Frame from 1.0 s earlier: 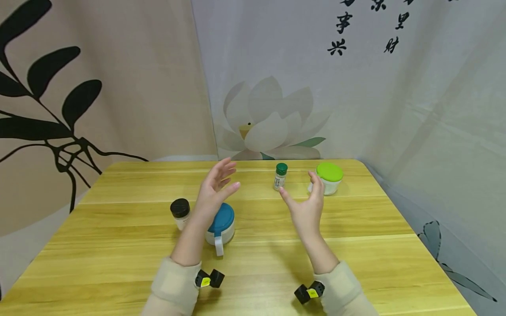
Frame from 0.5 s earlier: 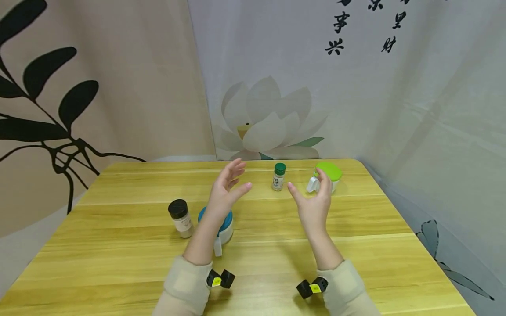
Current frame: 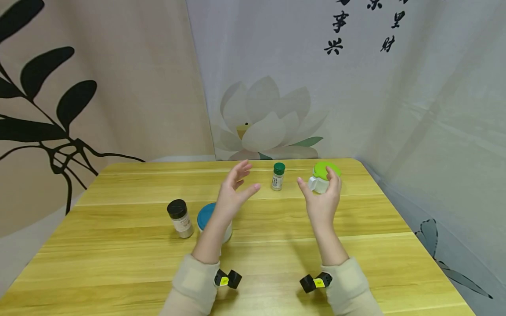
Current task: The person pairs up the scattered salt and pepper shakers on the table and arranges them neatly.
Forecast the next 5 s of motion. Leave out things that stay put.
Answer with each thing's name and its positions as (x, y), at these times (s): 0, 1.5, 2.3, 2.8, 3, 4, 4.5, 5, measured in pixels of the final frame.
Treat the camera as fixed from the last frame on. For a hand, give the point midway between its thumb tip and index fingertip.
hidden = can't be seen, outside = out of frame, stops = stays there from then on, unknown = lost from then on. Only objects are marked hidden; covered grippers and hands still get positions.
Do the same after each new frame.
left hand: (250, 172) (265, 174) (270, 173) (270, 172) (270, 172) (272, 169) (273, 169) (274, 165)
right hand: (308, 172) (326, 174) (327, 176) (325, 173) stops

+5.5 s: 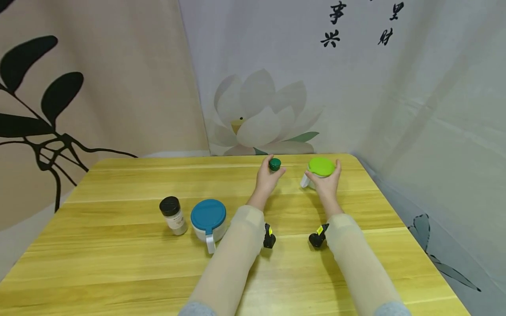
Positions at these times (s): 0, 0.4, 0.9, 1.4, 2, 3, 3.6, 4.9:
small shaker with dark green cap: (274, 170) (273, 171) (273, 172) (273, 173) (274, 175) (277, 175) (280, 177) (277, 185)
seasoning jar with lime green lid: (320, 173) (320, 173) (320, 172) (319, 173) (320, 174) (319, 177) (318, 180) (317, 188)
left hand: (274, 160) (271, 160) (272, 161) (271, 163) (272, 163) (276, 164) (279, 165) (275, 174)
right hand: (318, 164) (318, 165) (317, 165) (316, 166) (316, 167) (316, 170) (315, 174) (313, 182)

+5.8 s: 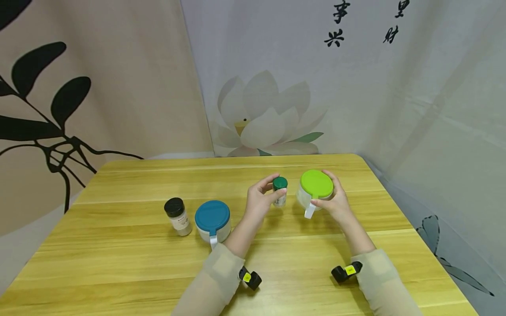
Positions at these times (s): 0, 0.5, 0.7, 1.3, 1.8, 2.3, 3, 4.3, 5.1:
small shaker with dark green cap: (280, 191) (279, 195) (279, 197) (275, 203) (274, 204) (273, 206) (271, 209) (275, 213) (274, 212)
seasoning jar with lime green lid: (315, 190) (314, 193) (313, 194) (311, 199) (309, 202) (307, 204) (306, 209) (305, 216) (305, 217)
left hand: (278, 180) (277, 185) (277, 186) (275, 192) (272, 195) (273, 195) (271, 197) (274, 202) (273, 201)
right hand: (313, 186) (311, 188) (311, 189) (308, 193) (306, 196) (305, 199) (304, 203) (303, 209) (302, 211)

